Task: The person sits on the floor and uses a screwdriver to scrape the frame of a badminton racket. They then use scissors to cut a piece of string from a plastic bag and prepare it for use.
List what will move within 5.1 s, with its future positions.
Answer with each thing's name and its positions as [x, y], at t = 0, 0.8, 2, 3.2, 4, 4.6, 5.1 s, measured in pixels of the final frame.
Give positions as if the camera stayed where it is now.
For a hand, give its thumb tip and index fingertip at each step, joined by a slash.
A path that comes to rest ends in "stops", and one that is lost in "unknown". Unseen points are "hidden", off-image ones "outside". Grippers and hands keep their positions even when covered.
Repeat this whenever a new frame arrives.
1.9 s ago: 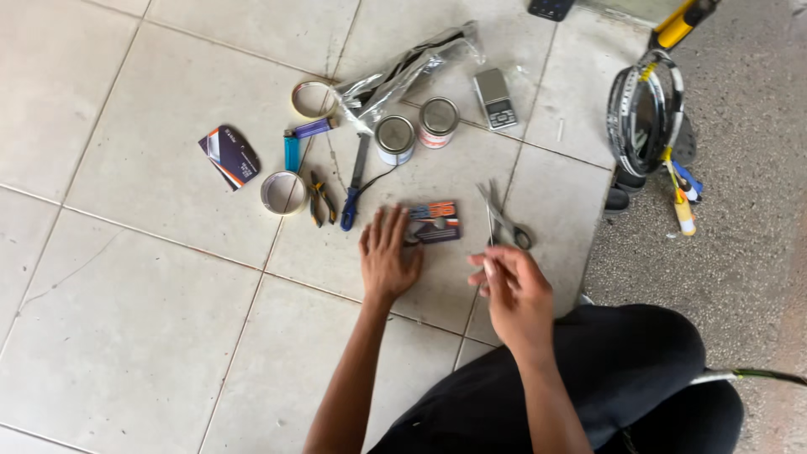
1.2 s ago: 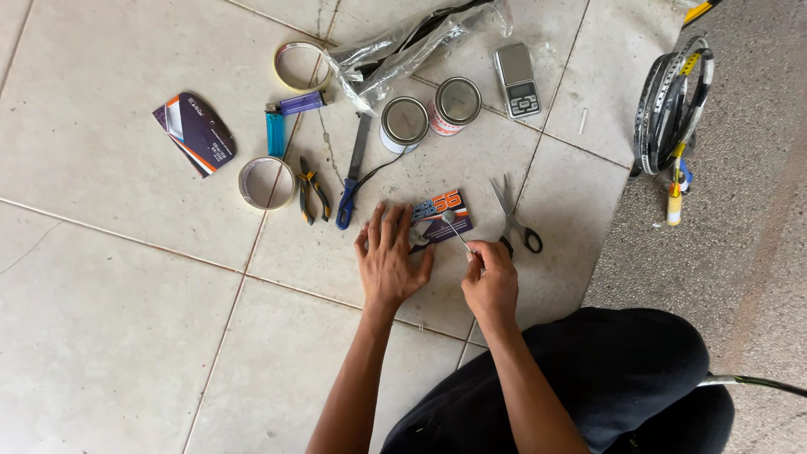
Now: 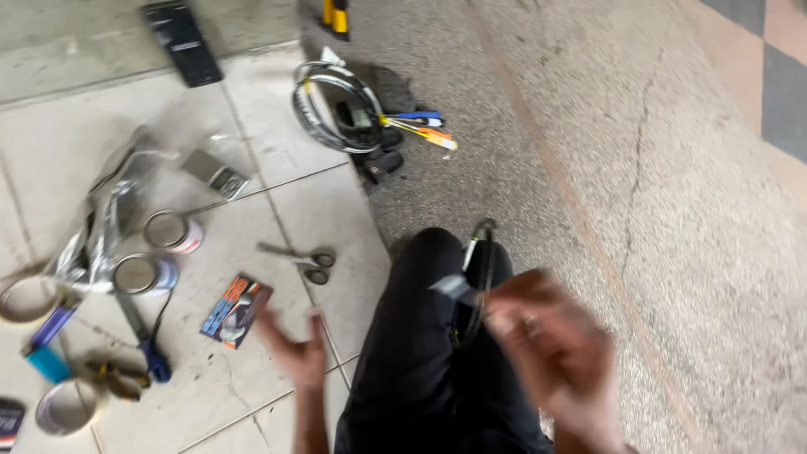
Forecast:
clear-handled screwdriver: [494, 306] [597, 238] [573, 224] [620, 239] [637, 252] [622, 241] [630, 247]
unstrung black and green badminton racket: [477, 277] [528, 260] [524, 261] [543, 266] stops
left hand: [313, 310]/[266, 297] [559, 284]/[552, 204] [555, 284]/[548, 202] [593, 291]/[571, 212] [588, 280]/[572, 214] [587, 280]/[571, 213] [595, 283]/[576, 216]
right hand: [494, 322]/[485, 308] [586, 235]/[589, 233] [563, 221]/[566, 218] [623, 236]/[618, 235] [643, 253]/[639, 254] [623, 241]/[624, 239] [637, 246]/[630, 255]

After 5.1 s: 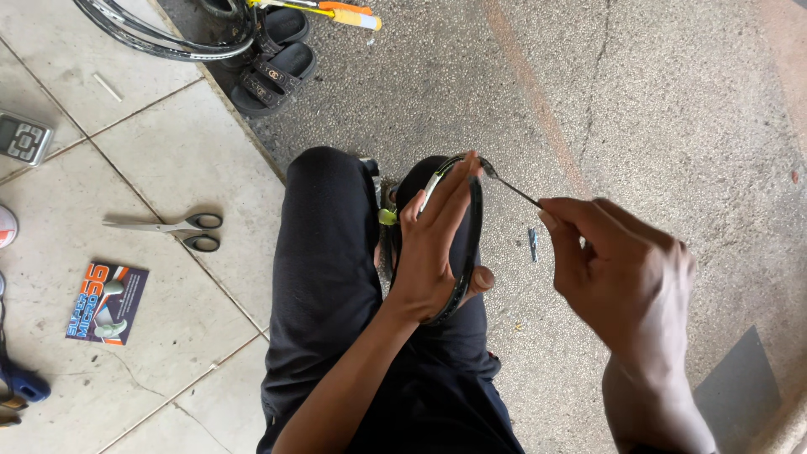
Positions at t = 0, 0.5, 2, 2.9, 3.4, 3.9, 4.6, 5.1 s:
clear-handled screwdriver: [542, 208] [559, 219] [565, 219] [569, 255] [551, 276] [561, 278] [571, 270] [555, 261]
unstrung black and green badminton racket: [448, 240] [447, 242] [451, 246] [465, 245] stops
left hand: [494, 269]/[479, 170] [489, 269]/[475, 171] [494, 276]/[479, 177] [510, 281]/[493, 177] [511, 283]/[492, 179] [516, 296]/[494, 183] [509, 290]/[487, 179] [511, 291]/[490, 180]
right hand: [550, 207]/[543, 218] [575, 217]/[559, 227] [573, 214]/[564, 223] [553, 280]/[547, 276] [532, 272]/[526, 246] [538, 262]/[537, 252] [564, 258]/[546, 258] [536, 246]/[532, 239]

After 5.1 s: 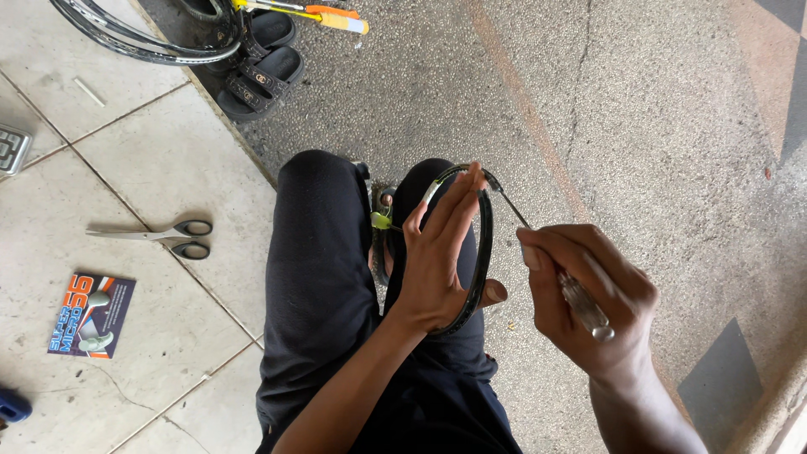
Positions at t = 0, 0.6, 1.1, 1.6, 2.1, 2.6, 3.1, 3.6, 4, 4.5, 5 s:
clear-handled screwdriver: [551, 259] [567, 272] [561, 267] [543, 257] [564, 288] [557, 275] [547, 262] [558, 282] [553, 276] [540, 262] [560, 288]
right hand: [532, 244]/[528, 237] [562, 258]/[544, 258] [553, 251]/[535, 250] [528, 239]/[519, 235] [555, 272]/[539, 271] [549, 263]/[531, 259] [534, 246]/[522, 244] [550, 271]/[539, 264] [547, 264]/[532, 259] [525, 241]/[515, 236] [547, 274]/[535, 271]

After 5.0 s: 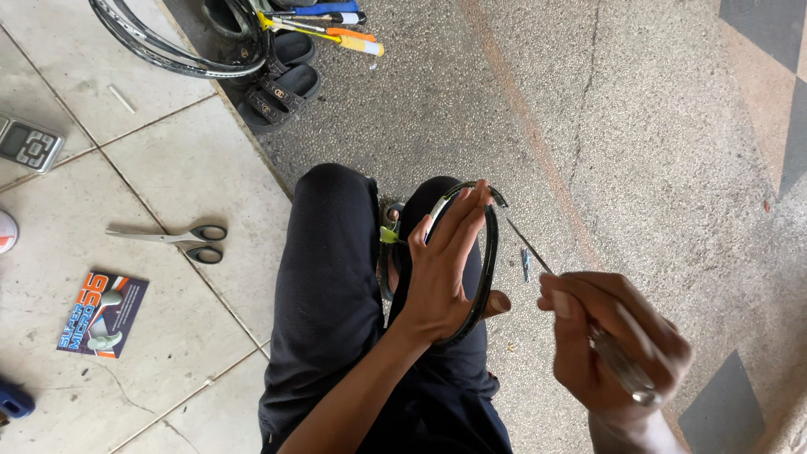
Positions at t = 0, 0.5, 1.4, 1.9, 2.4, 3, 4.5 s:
clear-handled screwdriver: [574, 301] [569, 283] [554, 280] [562, 289] [544, 272] [570, 295] [598, 268]
left hand: [513, 301]/[490, 198] [509, 298]/[489, 197] [511, 304]/[496, 201] [504, 297]/[486, 196] [504, 298]/[486, 195] [498, 293]/[481, 196] [485, 272]/[473, 179]
right hand: [562, 288]/[549, 285] [565, 269]/[545, 268] [531, 259]/[531, 262] [554, 269]/[539, 266] [527, 252]/[520, 250] [568, 281]/[545, 282] [658, 397]/[589, 270]

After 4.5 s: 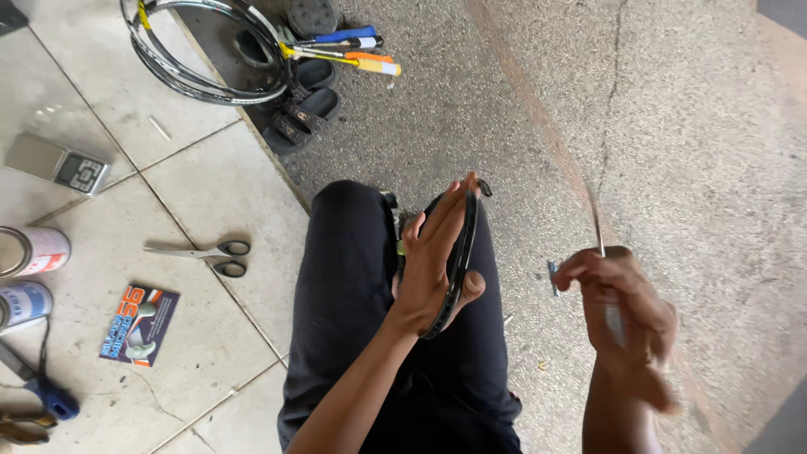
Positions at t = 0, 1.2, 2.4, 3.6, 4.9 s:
clear-handled screwdriver: [605, 271] [530, 216] [573, 329] [507, 418] [498, 431]
unstrung black and green badminton racket: [454, 259] [438, 261] [445, 330] [442, 423] [451, 426]
left hand: [485, 276]/[475, 185] [460, 276]/[465, 188] [390, 352]/[375, 343] [414, 416]/[385, 393] [431, 428]/[388, 397]
right hand: [675, 408]/[597, 273] [522, 214]/[523, 215] [520, 338]/[525, 314] [502, 429]/[497, 419] [513, 437]/[493, 427]

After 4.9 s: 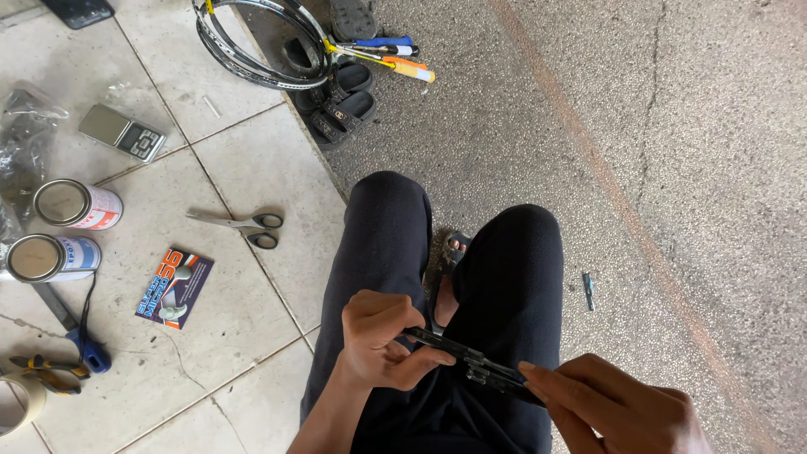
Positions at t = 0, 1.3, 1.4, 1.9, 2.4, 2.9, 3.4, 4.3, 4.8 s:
clear-handled screwdriver: [527, 376] [535, 384] [531, 382] [539, 375] [597, 301] [511, 290] [325, 255] [207, 265] [220, 262]
unstrung black and green badminton racket: [477, 366] [483, 365] [485, 365] [486, 359] [479, 359] [443, 389] [291, 447] [252, 329] [248, 329]
left hand: [454, 362]/[410, 338] [459, 361]/[413, 339] [464, 363]/[419, 340] [462, 355]/[413, 339] [443, 376]/[398, 368] [420, 405]/[380, 413] outside [161, 341]/[167, 310] [162, 343]/[169, 311]
right hand: [544, 384]/[523, 369] [547, 399]/[529, 376] [546, 395]/[526, 376] [554, 385]/[533, 376] [603, 307]/[594, 303] [520, 309]/[516, 302] [336, 266]/[334, 265] [222, 260]/[210, 267] [234, 257]/[219, 264]

